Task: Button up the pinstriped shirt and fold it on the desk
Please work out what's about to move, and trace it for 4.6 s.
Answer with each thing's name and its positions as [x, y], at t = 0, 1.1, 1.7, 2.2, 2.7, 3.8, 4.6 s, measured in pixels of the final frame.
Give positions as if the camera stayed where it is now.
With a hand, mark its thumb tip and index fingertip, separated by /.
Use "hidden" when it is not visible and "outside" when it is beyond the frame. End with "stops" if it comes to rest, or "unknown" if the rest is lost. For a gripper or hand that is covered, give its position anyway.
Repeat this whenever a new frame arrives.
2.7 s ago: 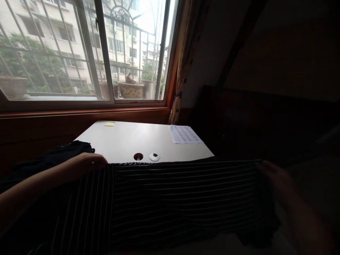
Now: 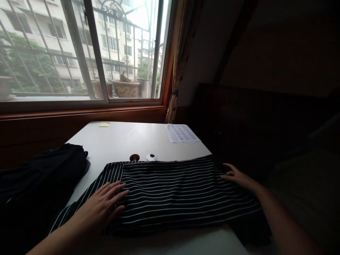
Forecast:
left hand: [121, 206]/[130, 190] [174, 230]/[179, 205] [158, 225]/[166, 203] [110, 194]/[116, 179] [72, 206]/[81, 186] [118, 169]/[120, 163] [123, 165]/[128, 158]
right hand: [222, 175]/[223, 165] [190, 196]/[188, 181] [221, 186]/[216, 177] [221, 187]/[217, 177] [205, 183]/[203, 173] [149, 171]/[147, 164] [150, 163]/[147, 157]

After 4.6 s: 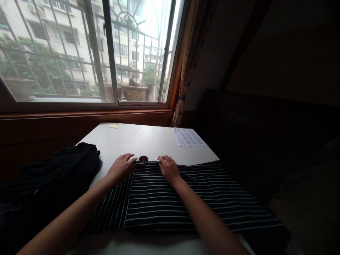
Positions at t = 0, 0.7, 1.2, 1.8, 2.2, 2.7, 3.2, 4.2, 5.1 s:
black pinstriped shirt: [173, 198] [172, 199] [173, 199] [171, 199] [171, 200] [166, 199] [167, 201] [144, 201] [162, 208]
left hand: [134, 165]/[138, 159] [144, 180]/[146, 168] [140, 182]/[142, 169] [140, 182]/[142, 170] [148, 221]/[160, 205] [139, 244]/[152, 220] [121, 219]/[131, 205] [114, 209]/[121, 199] [117, 224]/[132, 217]
right hand: [160, 165]/[156, 159] [207, 170]/[206, 164] [217, 171]/[217, 165] [263, 193]/[260, 190] unknown

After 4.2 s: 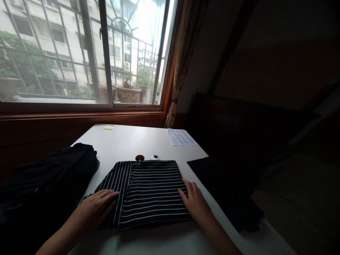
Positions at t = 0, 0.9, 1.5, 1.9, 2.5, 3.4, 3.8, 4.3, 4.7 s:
black pinstriped shirt: [142, 194] [160, 198] [161, 198] [161, 197] [162, 197] [150, 199] [145, 197] [144, 202] [142, 205]
left hand: [114, 203]/[121, 193] [119, 214]/[132, 207] [136, 203]/[142, 199] [159, 173]/[157, 164] [164, 161]/[161, 159] [133, 162]/[131, 160] [127, 158]/[126, 156] [123, 170]/[125, 166] [126, 173]/[126, 170]
right hand: [181, 190]/[182, 180] [184, 199]/[180, 194] [175, 221]/[167, 220] [176, 220]/[170, 219] [178, 220]/[171, 216] [112, 248]/[116, 254] [104, 249]/[108, 248] unknown

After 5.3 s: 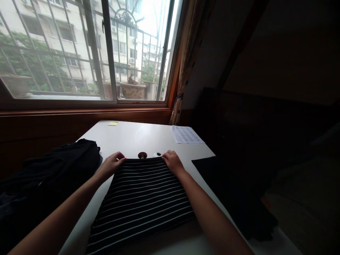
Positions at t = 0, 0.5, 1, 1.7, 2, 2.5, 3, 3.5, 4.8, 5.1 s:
black pinstriped shirt: [142, 198] [142, 199] [145, 199] [146, 198] [146, 200] [145, 199] [145, 201] [147, 202] [151, 214] [151, 212]
left hand: [127, 159]/[125, 161] [127, 162]/[128, 162] [153, 213]/[160, 192] [143, 217]/[146, 195] [133, 221]/[138, 197] [150, 243]/[156, 214] outside/[138, 225] [137, 237]/[144, 210] [148, 192]/[151, 176] [135, 185]/[136, 171]
right hand: [163, 157]/[162, 158] [159, 163]/[157, 162] [155, 168]/[153, 160] [156, 199]/[155, 180] unknown

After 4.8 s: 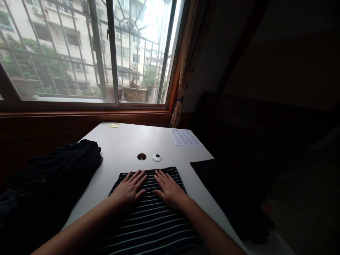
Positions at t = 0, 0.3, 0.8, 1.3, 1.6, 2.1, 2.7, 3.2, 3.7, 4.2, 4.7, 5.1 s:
black pinstriped shirt: [148, 212] [148, 211] [148, 210] [148, 210] [148, 210] [148, 212] [147, 213] [147, 213] [148, 211] [149, 199] [151, 194] [151, 197]
left hand: [146, 191]/[149, 176] [134, 185]/[135, 171] [113, 173]/[116, 167] [119, 174]/[120, 169] [121, 175]/[122, 172] [123, 174]/[124, 173] [119, 171]/[121, 170] [123, 172]/[124, 170] stops
right hand: [154, 191]/[154, 175] [164, 180]/[166, 168] [179, 174]/[179, 168] [179, 174]/[178, 169] [178, 175]/[178, 169] [178, 176]/[177, 169] [177, 177]/[177, 169] [177, 177]/[177, 170] [180, 182]/[179, 175] [180, 171]/[177, 161] [139, 221]/[137, 208] outside/[130, 248]

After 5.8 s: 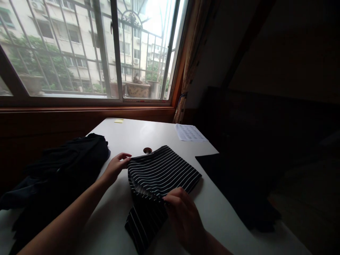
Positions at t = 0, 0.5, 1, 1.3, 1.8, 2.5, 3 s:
black pinstriped shirt: [160, 186] [158, 182] [155, 189] [154, 188] [154, 188] [154, 186] [154, 184]
left hand: [133, 158]/[132, 157] [136, 139]/[135, 137] [125, 171]/[126, 169] [129, 169]/[128, 169] [136, 162]/[136, 160] [159, 168]/[163, 159] [157, 158]/[158, 150]
right hand: [170, 206]/[163, 202] [185, 186]/[181, 178] [137, 248]/[140, 251] outside/[139, 248] [134, 248]/[130, 230] [136, 243]/[129, 216] [140, 239]/[130, 221]

